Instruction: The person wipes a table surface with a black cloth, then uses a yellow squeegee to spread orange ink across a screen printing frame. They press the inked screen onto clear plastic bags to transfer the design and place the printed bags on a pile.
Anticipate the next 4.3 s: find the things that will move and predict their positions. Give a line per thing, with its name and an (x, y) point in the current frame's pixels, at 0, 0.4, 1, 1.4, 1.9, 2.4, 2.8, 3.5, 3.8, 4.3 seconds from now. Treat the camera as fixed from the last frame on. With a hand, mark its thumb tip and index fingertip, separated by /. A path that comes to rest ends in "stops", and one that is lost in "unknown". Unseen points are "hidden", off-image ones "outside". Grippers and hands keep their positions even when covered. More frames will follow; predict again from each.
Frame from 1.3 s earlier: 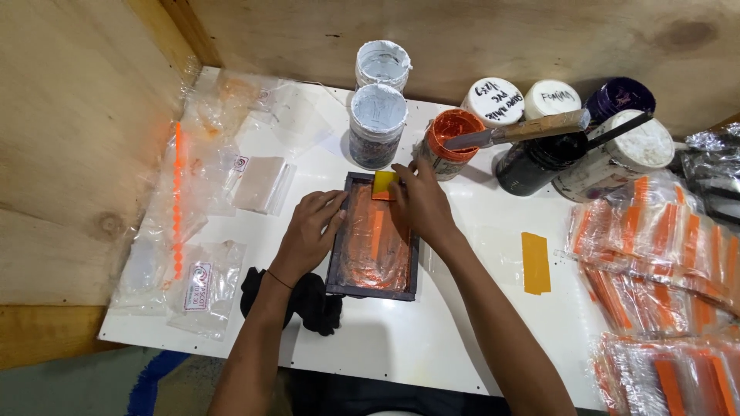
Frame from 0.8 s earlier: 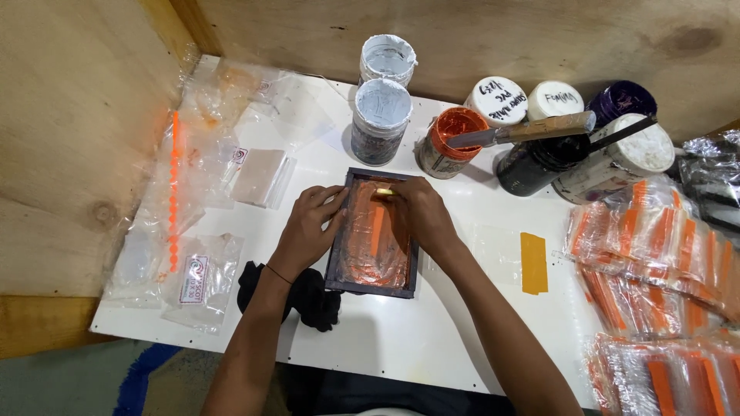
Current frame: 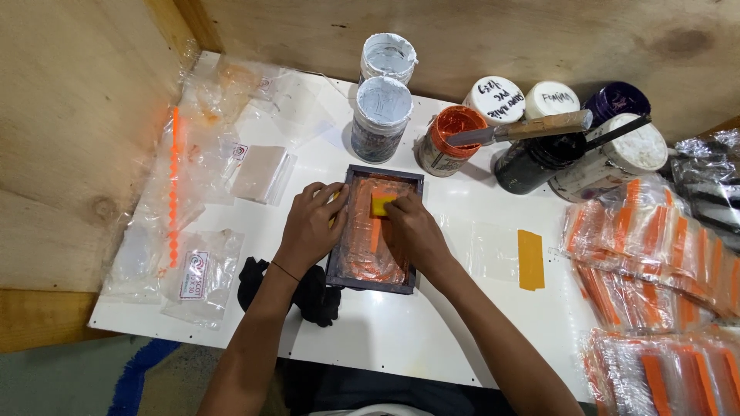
yellow squeegee: (383, 205) (378, 222) (376, 244) (374, 264) (382, 188) (379, 236) (376, 266) (379, 229) (379, 263) (387, 197)
right hand: (386, 218)/(382, 209) (381, 236)/(378, 226) (380, 261)/(378, 248) (386, 275)/(379, 268) (389, 192)/(383, 188) (381, 251)/(380, 239) (388, 280)/(378, 271) (385, 243)/(380, 234) (394, 274)/(384, 266) (392, 203)/(386, 198)

